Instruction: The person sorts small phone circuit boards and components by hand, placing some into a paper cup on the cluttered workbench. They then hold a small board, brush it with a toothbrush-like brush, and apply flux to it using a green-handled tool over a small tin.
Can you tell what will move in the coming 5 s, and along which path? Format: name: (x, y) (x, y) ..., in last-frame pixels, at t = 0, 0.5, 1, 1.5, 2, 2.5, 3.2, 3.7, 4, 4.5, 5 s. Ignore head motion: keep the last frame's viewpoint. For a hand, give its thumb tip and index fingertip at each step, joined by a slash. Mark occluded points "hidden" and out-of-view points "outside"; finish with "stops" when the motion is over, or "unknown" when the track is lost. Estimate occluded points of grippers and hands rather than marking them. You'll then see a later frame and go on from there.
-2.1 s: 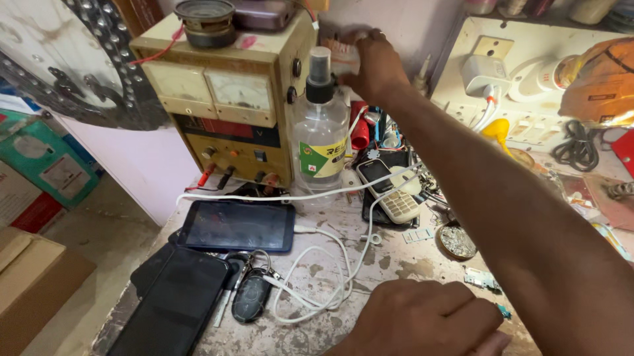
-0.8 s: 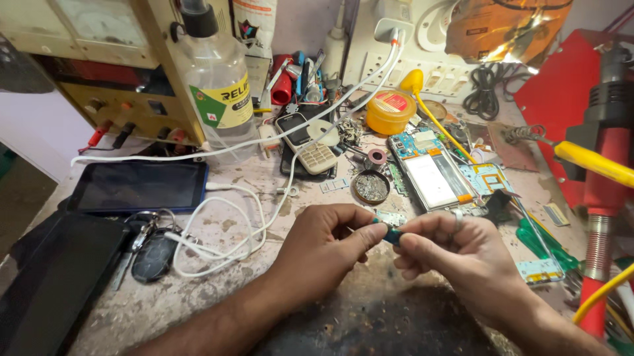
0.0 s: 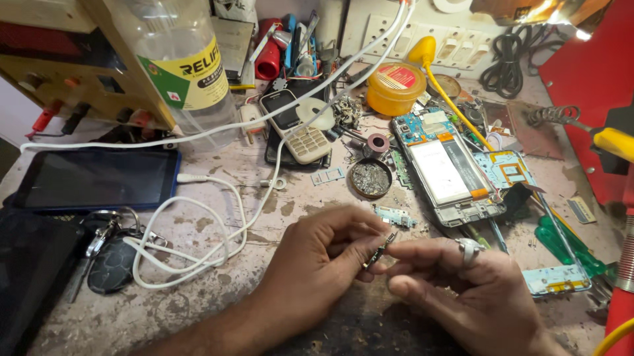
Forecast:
small blue circuit board: (379, 251) (381, 248) (380, 251) (380, 255) (381, 256) (392, 251) (393, 257) (392, 260) (393, 260) (395, 260) (398, 256)
left hand: (379, 239)/(387, 230) (384, 262)/(388, 254) (386, 259)/(380, 249) (388, 265)/(384, 262) (387, 269)/(381, 257) (389, 266)/(385, 253) (380, 249)/(389, 228) (381, 251)/(391, 230) (384, 254)/(398, 230) (385, 255)/(403, 231) (381, 272)/(406, 226)
right hand: (406, 289)/(397, 259) (416, 272)/(416, 251) (416, 274)/(409, 257) (418, 274)/(407, 260) (416, 276)/(407, 262) (424, 276)/(417, 255) (409, 298)/(412, 282) (406, 301)/(411, 285) (401, 305)/(408, 287) (398, 301)/(411, 286) (398, 297)/(407, 277)

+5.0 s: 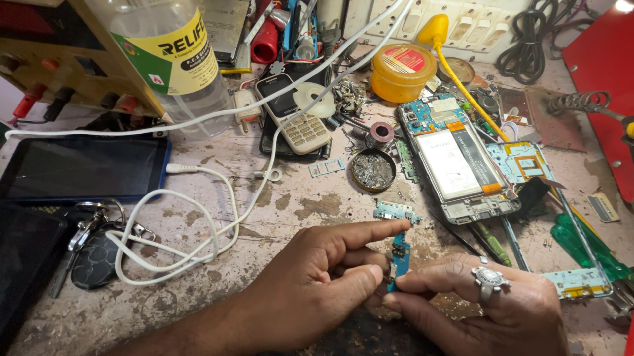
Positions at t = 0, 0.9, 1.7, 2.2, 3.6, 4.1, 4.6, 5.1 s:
small blue circuit board: (398, 260) (393, 242) (368, 233) (396, 266) (339, 256) (342, 246) (357, 275) (365, 273)
white and orange toothbrush: hidden hidden hidden hidden (386, 323) (407, 330) (411, 330) (427, 340)
left hand: (379, 276)/(409, 225) (381, 255)/(388, 215) (376, 247)/(375, 224) (394, 277)/(394, 254) (357, 262)/(341, 244) (358, 257)/(344, 235) (369, 280)/(353, 261) (376, 284)/(359, 266)
right hand: (398, 303)/(408, 281) (410, 288)/(416, 269) (415, 279)/(416, 262) outside (389, 325)/(408, 285) (409, 347)/(433, 295) (413, 333)/(435, 293) (416, 342)/(436, 300)

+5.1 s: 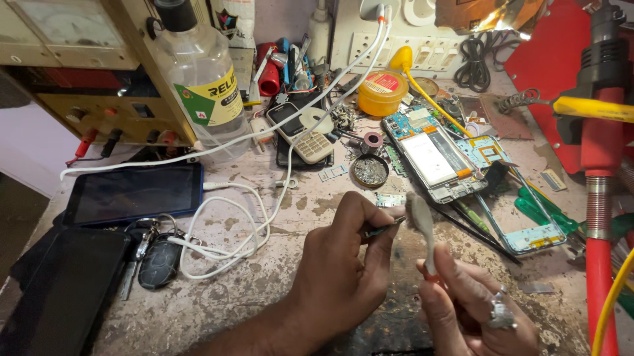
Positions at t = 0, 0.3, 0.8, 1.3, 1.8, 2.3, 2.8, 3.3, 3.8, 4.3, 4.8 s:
small blue circuit board: (382, 228) (363, 224) (383, 220) (418, 247) (413, 245) (421, 253) (422, 254) (394, 239) (387, 232) (377, 224) (379, 224)
white and orange toothbrush: (432, 273) (406, 280) (497, 265) (459, 248) (459, 248) (459, 248) (459, 248) (493, 277) (461, 278) (438, 272) (445, 271)
left hand: (391, 236)/(378, 223) (382, 225)/(376, 210) (381, 218)/(393, 211) (413, 251)/(422, 246) (405, 241)/(411, 214) (410, 253)/(428, 223) (413, 259)/(427, 224) (391, 239)/(392, 219) (385, 231)/(398, 219) (375, 226)/(398, 227) (374, 219)/(397, 220)
right hand: (425, 285)/(434, 250) (400, 301)/(406, 261) (497, 277)/(495, 245) (445, 274)/(447, 258) (427, 278)/(435, 260) (420, 284)/(439, 262) (422, 283)/(437, 258) (497, 307)/(489, 266) (475, 305)/(467, 275) (447, 295)/(441, 273) (451, 290)/(447, 271)

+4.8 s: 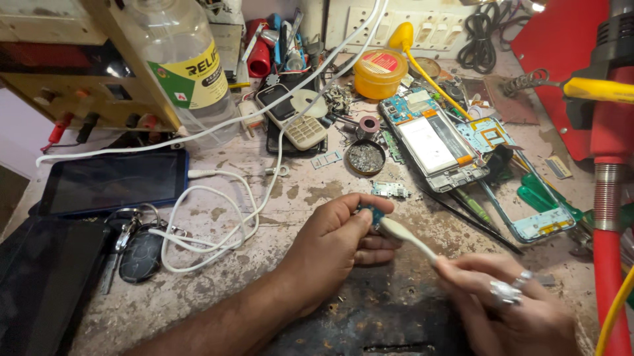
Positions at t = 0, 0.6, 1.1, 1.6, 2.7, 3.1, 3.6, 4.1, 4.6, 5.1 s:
small blue circuit board: (372, 215) (379, 214) (382, 222) (386, 229) (432, 262) (432, 261) (431, 264) (426, 267) (425, 250) (427, 254)
white and orange toothbrush: (442, 265) (432, 261) (456, 277) (535, 242) (534, 254) stops
left hand: (368, 209)/(393, 210) (361, 207)/(389, 208) (365, 206)/(389, 204) (374, 211)/(388, 210) (429, 272)/(417, 231) (421, 270)/(417, 224) (414, 262)/(415, 252) (415, 263)/(422, 241) (413, 257)/(432, 229) (420, 262)/(436, 248)
right hand: (448, 284)/(443, 265) (442, 282)/(438, 264) (465, 286)/(461, 267) (534, 256)/(538, 244) (437, 279)/(447, 266) (451, 280)/(468, 263) (443, 287)/(458, 268) (430, 299)/(446, 276) (427, 288)/(434, 269) (414, 291)/(426, 270)

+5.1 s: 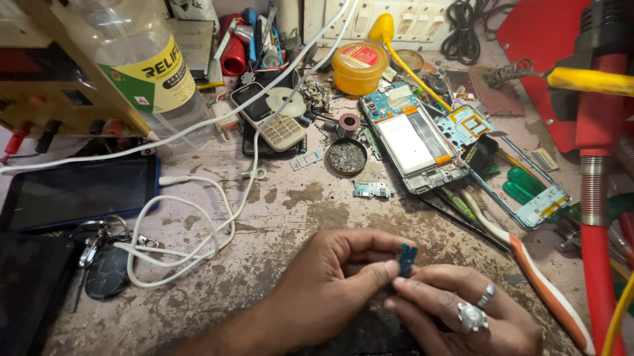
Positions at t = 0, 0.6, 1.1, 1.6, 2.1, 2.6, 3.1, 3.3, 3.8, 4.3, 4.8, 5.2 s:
small blue circuit board: (405, 260) (379, 279) (350, 255) (355, 268) (359, 304) (357, 306) (355, 309) (358, 295) (357, 294) (354, 308) stops
black tweezers: (465, 221) (465, 221) (465, 221) (465, 221) (443, 225) (397, 302) (324, 211) (328, 220) (332, 217) (324, 221) (337, 222) (333, 223)
red hot air gun with hose: (599, 118) (599, 118) (599, 118) (599, 118) (599, 118) (599, 118) (599, 118) (599, 118) (599, 118) (599, 118) (599, 118) (610, 108)
left hand: (398, 269)/(415, 254) (386, 316)/(391, 268) (344, 283)/(345, 245) (345, 296)/(348, 262) (349, 336)/(345, 298) outside/(410, 315) (329, 237)/(333, 231) (333, 253)/(337, 239) (343, 265)/(344, 256) (340, 251)/(341, 252) (355, 254)/(349, 252) (349, 253)/(344, 248)
right hand: (393, 299)/(404, 279) (409, 291)/(405, 271) (440, 291)/(442, 270) outside (468, 268)/(483, 262) outside (370, 337)/(379, 306) (377, 312)/(388, 295) (383, 313)/(386, 293) (427, 303)/(422, 285) outside outside

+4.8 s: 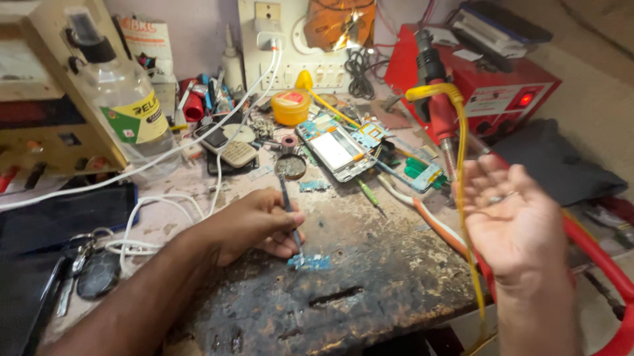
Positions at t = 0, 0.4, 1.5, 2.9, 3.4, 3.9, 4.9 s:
black tweezers: (289, 211) (286, 213) (286, 213) (285, 210) (281, 209) (278, 211) (275, 202)
red hot air gun with hose: (441, 111) (441, 107) hidden (441, 96) (435, 105) stops
round yellow flux tin with red label: (290, 101) (290, 101) (290, 101) (290, 101) (287, 100) (279, 98) (354, 244)
left hand: (302, 215)/(299, 220) (298, 215)/(295, 217) (299, 216)/(292, 216) (299, 216)/(293, 211) (297, 215)/(288, 216) (291, 215)/(286, 214) (289, 208)/(285, 209)
right hand: (522, 165)/(492, 162) (479, 127)/(453, 106) (571, 183)/(546, 175) (482, 140)/(445, 147) (260, 106)/(288, 77) (252, 106)/(267, 82) (453, 226)/(454, 211)

